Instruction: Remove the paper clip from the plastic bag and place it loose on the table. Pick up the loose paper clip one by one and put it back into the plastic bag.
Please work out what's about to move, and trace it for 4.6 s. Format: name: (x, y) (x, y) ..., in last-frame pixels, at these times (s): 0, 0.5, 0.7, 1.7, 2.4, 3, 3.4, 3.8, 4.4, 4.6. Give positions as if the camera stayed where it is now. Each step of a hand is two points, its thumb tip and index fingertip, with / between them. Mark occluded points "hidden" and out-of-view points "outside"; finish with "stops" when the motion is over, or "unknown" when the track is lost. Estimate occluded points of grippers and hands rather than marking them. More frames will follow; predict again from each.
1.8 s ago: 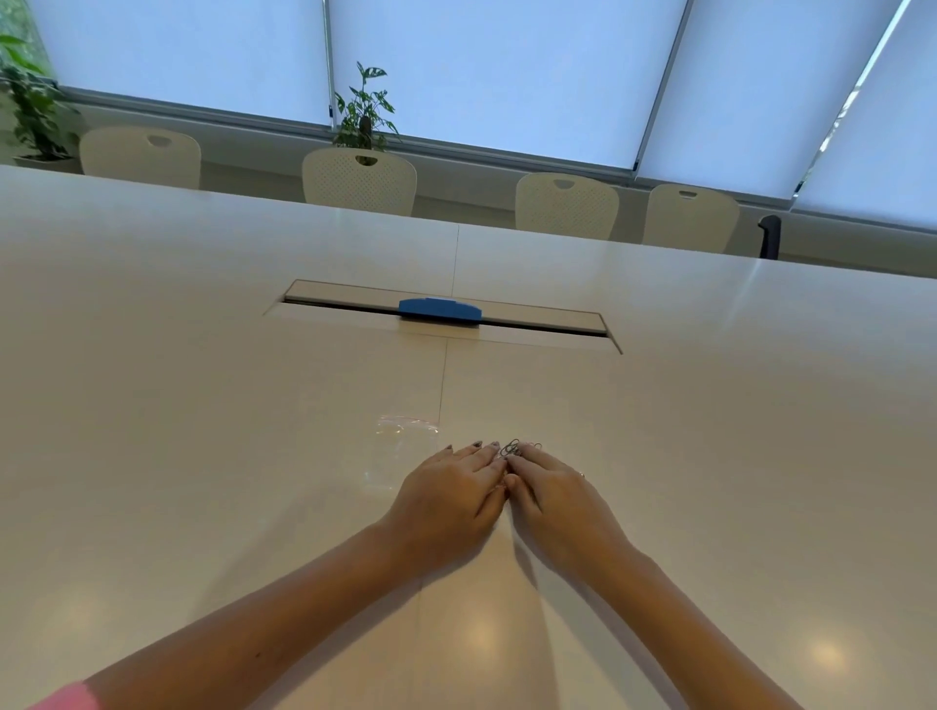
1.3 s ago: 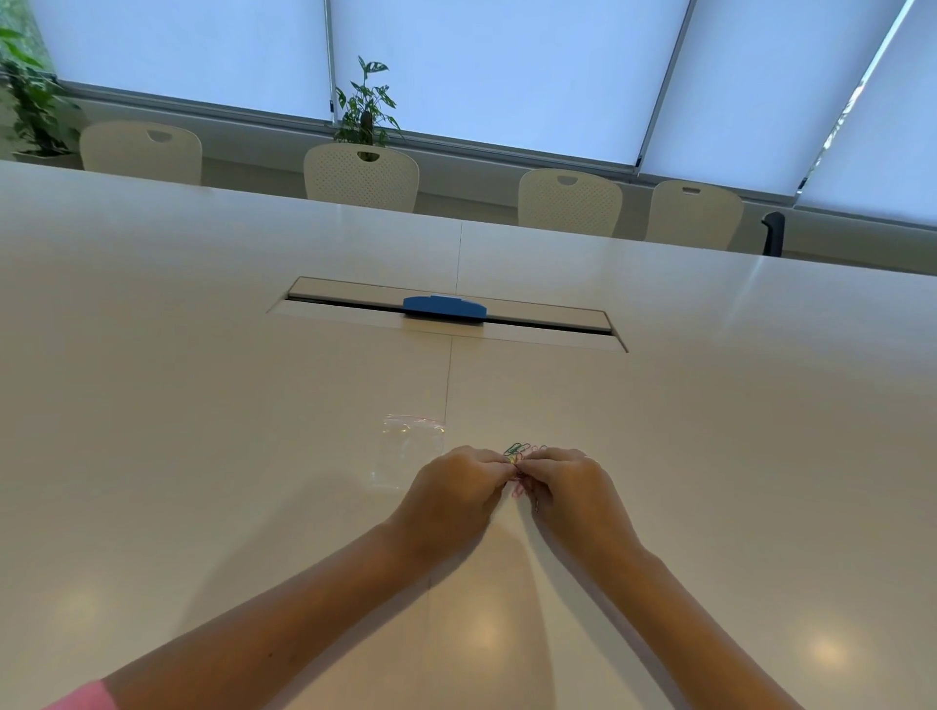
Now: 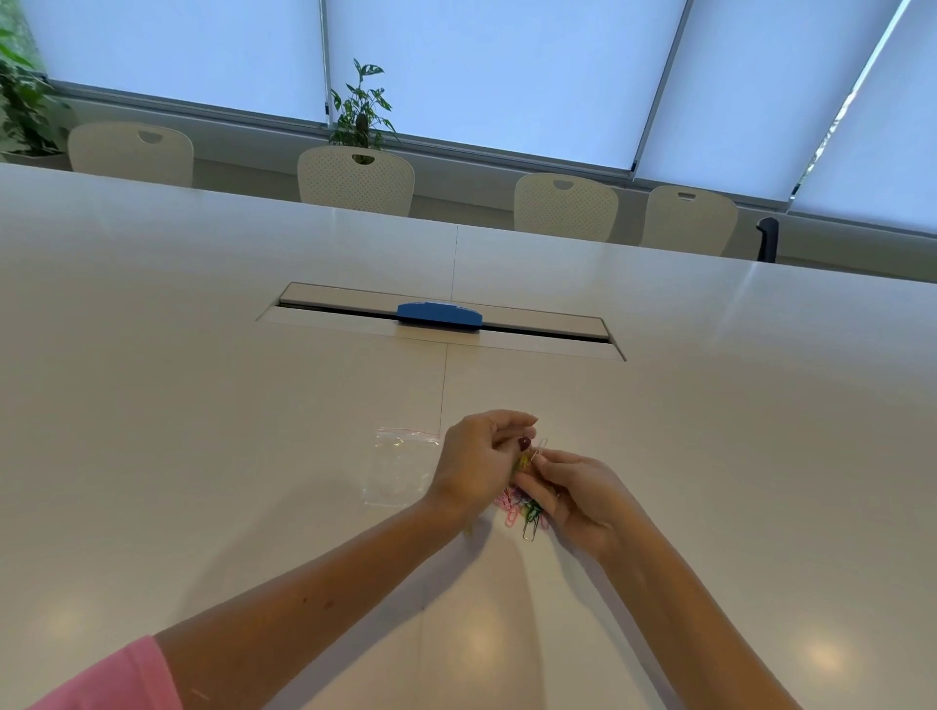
small clear plastic bag: (400, 466) (400, 466) (408, 466) (448, 470) (479, 458) (491, 463) (499, 456) (502, 452) (475, 477) (472, 476)
left hand: (514, 443)/(533, 418) (500, 419)/(510, 396) (448, 427)/(412, 393) (477, 404)/(477, 396) (483, 423)/(487, 437) (505, 438)/(493, 450) (492, 427)/(494, 406) (507, 425)/(512, 396) (515, 509)/(510, 440) (517, 498)/(504, 447)
right hand: (532, 463)/(513, 456) (536, 452)/(526, 445) (534, 460)/(527, 449) (479, 436)/(477, 430) (489, 436)/(485, 437) (514, 438)/(501, 453) (519, 449)/(493, 443) (510, 453)/(485, 452) (475, 469)/(471, 468) (475, 461)/(471, 474)

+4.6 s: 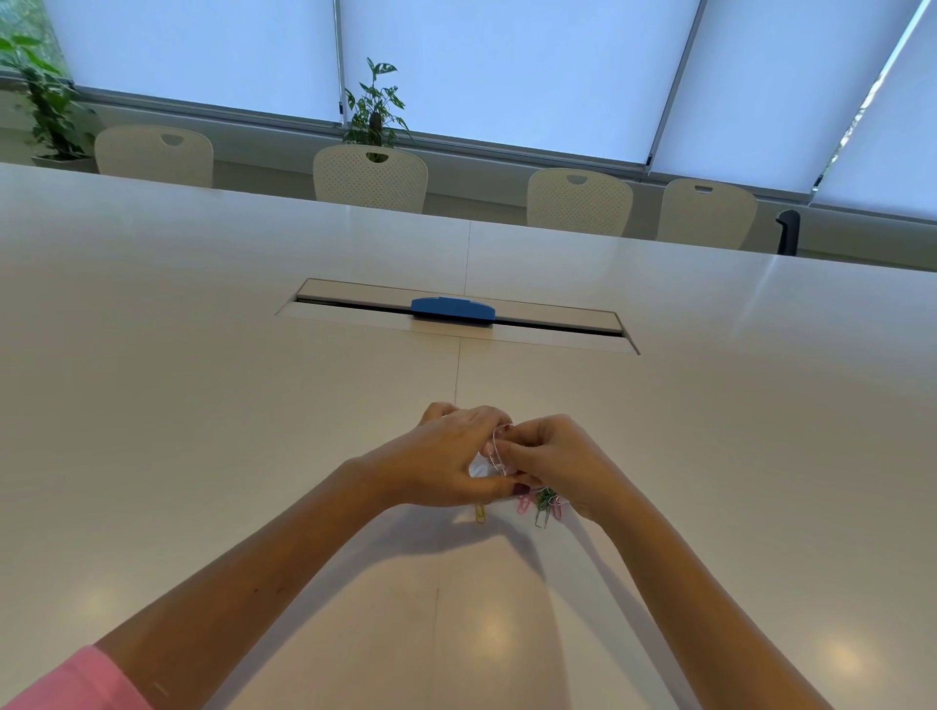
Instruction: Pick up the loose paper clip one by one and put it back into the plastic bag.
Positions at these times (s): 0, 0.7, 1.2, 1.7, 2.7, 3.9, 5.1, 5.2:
small clear plastic bag: (485, 463) (468, 441) (469, 444) (469, 446) (471, 437) (472, 441) (465, 436) (464, 437)
bunch of colored paper clips: (539, 501) (539, 501) (539, 501) (539, 501) (539, 501) (524, 476) (519, 486) (520, 488)
left hand: (529, 486)/(517, 437) (500, 462)/(485, 415) (498, 461)/(485, 414) (500, 462)/(489, 412) (502, 452)/(487, 406) (505, 457)/(490, 409) (499, 450)/(484, 402) (498, 450)/(484, 403)
right hand: (487, 450)/(484, 462) (532, 455)/(527, 433) (539, 454)/(523, 451) (546, 428)/(548, 410) (536, 426)/(533, 414) (522, 421)/(524, 409) (501, 470)/(509, 451) (502, 474)/(505, 457)

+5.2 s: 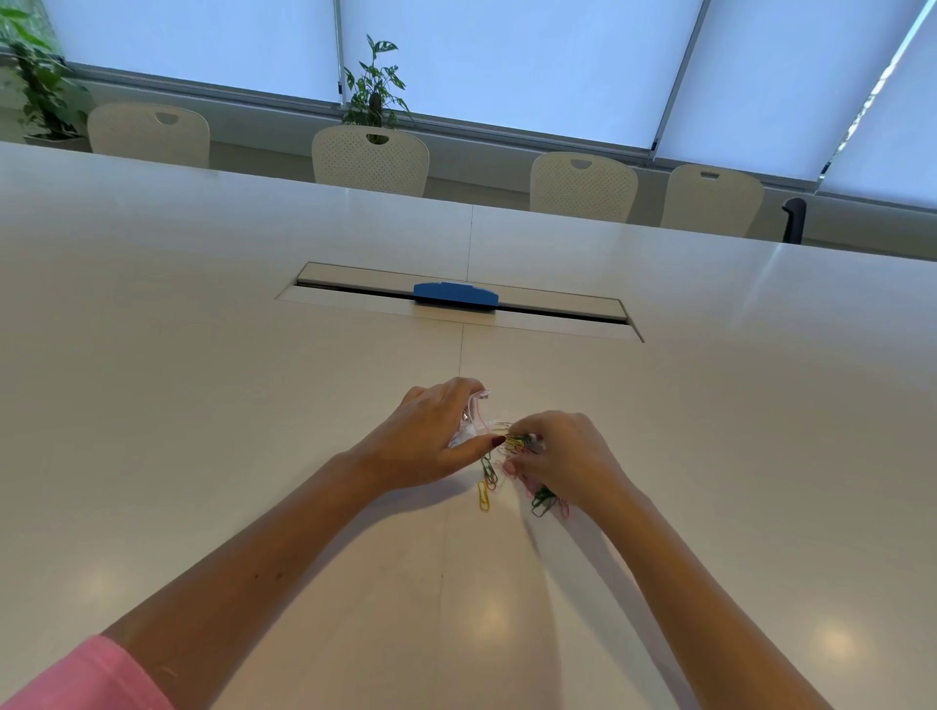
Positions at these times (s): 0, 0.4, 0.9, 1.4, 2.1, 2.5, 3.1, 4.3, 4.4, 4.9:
right hand: (505, 460)/(509, 443) (526, 437)/(510, 429) (527, 411)/(521, 402) (488, 410)/(484, 406) (490, 405)/(496, 394) (502, 428)/(500, 399) (505, 420)/(504, 407) (493, 389)/(489, 376) (510, 390)/(504, 377) (501, 418)/(499, 397)

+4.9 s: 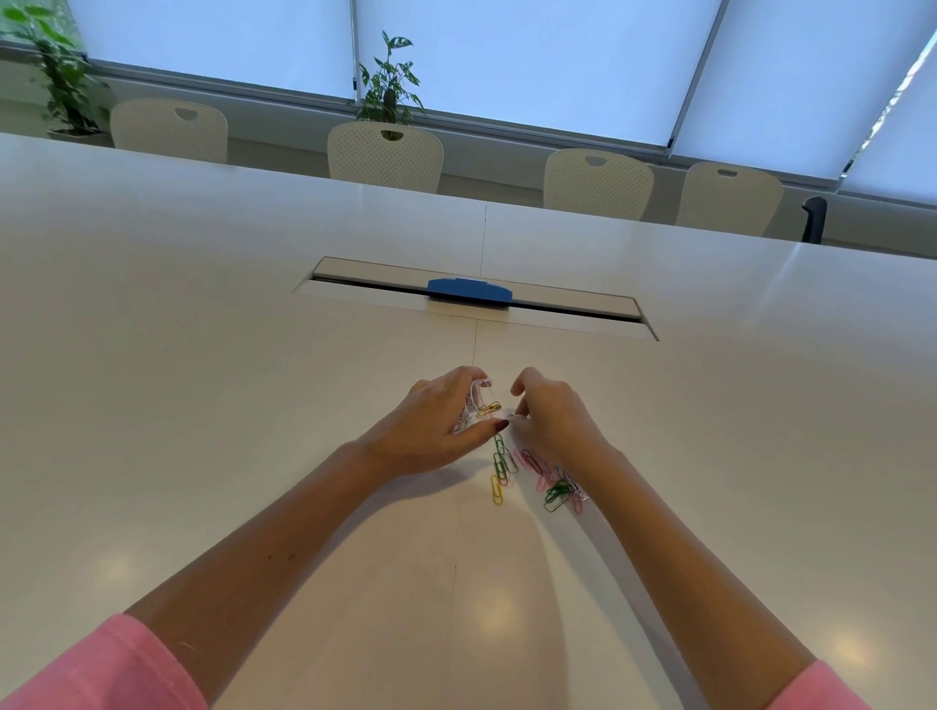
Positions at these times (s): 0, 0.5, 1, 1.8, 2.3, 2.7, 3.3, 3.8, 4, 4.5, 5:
small clear plastic bag: (477, 407) (478, 408) (480, 409) (481, 413) (480, 412) (479, 406) (479, 403) (483, 390) (483, 394) (478, 410) (491, 426)
left hand: (507, 420)/(493, 380) (507, 423)/(494, 383) (509, 425)/(495, 382) (509, 429)/(496, 385) (510, 425)/(497, 393) (506, 417)/(492, 380) (509, 415)/(490, 372) (520, 393)/(496, 351) (526, 400)/(501, 355) (516, 428)/(503, 378) (520, 452)/(512, 387)
right hand: (514, 414)/(513, 393) (531, 404)/(521, 397) (523, 446)/(529, 455) (540, 427)/(528, 418) (491, 400)/(504, 368) (496, 378)/(501, 361) (502, 380)/(497, 378) (503, 365)/(497, 360) (507, 372)/(501, 367) (535, 444)/(549, 436) (543, 476)/(544, 447)

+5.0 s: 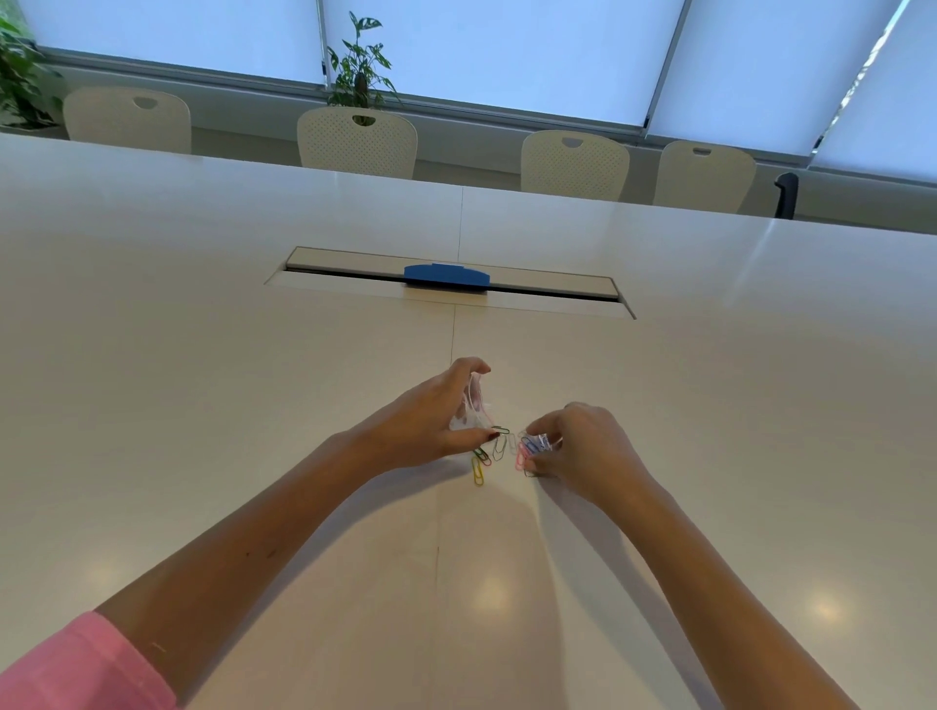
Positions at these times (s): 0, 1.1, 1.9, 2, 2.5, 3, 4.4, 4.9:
small clear plastic bag: (470, 408) (466, 410) (463, 401) (462, 400) (460, 401) (459, 401) (452, 396) (449, 398)
bunch of colored paper clips: (527, 451) (523, 453) (523, 453) (506, 443) (496, 446) (525, 461) (525, 461) (496, 437)
left hand: (500, 432)/(489, 369) (496, 426)/(485, 350) (493, 422)/(477, 347) (492, 421)/(477, 347) (489, 421)/(474, 346) (491, 423)/(476, 349) (485, 407)/(471, 347) (485, 407)/(477, 349)
right hand: (523, 455)/(524, 427) (471, 390)/(493, 366) (499, 429)/(506, 412) (499, 454)/(501, 422) (519, 435)/(502, 438) (502, 380)/(499, 372) (487, 419)/(492, 408) (483, 442)/(470, 431)

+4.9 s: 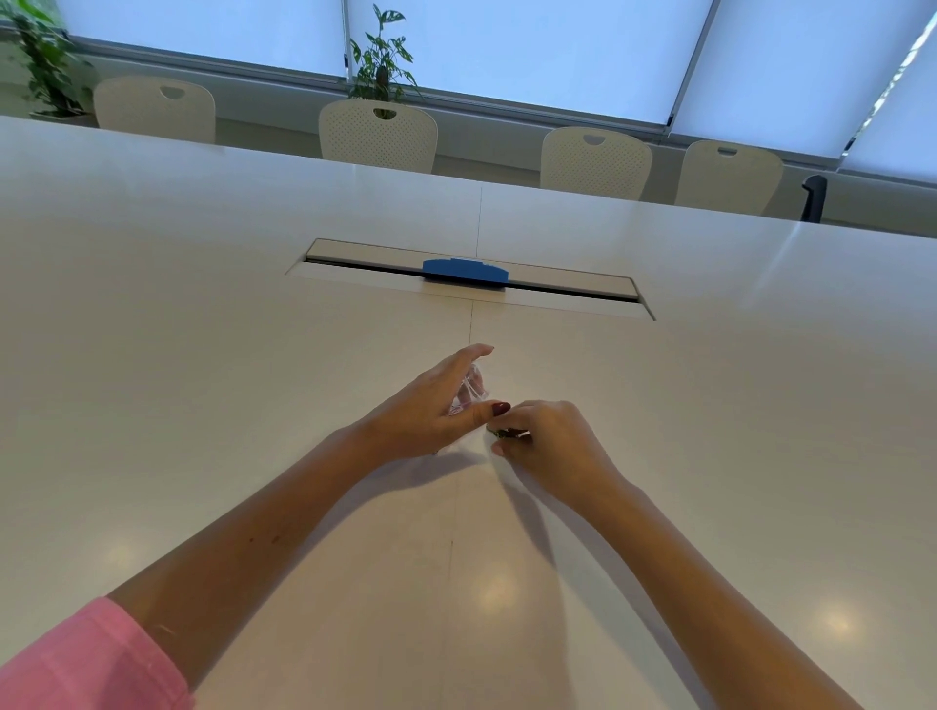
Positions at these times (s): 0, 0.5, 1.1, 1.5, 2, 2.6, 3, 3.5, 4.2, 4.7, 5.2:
small clear plastic bag: (467, 394) (469, 399) (470, 396) (467, 394) (466, 395) (451, 389) (440, 382) (445, 383) (450, 386) stops
bunch of colored paper clips: (512, 435) (557, 465) (557, 465) (557, 465) (557, 465) (498, 441) (488, 434) (482, 427) (502, 438) stops
left hand: (503, 404)/(496, 345) (504, 411)/(497, 342) (506, 415)/(486, 328) (504, 412)/(485, 326) (502, 413)/(485, 330) (488, 400)/(468, 322) (476, 389)/(453, 316) (478, 391)/(457, 318) (485, 400)/(468, 326) stops
right hand: (499, 438)/(486, 427) (519, 408)/(515, 394) (480, 382)/(490, 359) (485, 355)/(494, 338) (524, 445)/(545, 422) (505, 454)/(519, 428) (483, 415)/(487, 390) (490, 425)/(476, 422) (505, 417)/(497, 416) (490, 360)/(490, 350) (488, 362)/(486, 355)

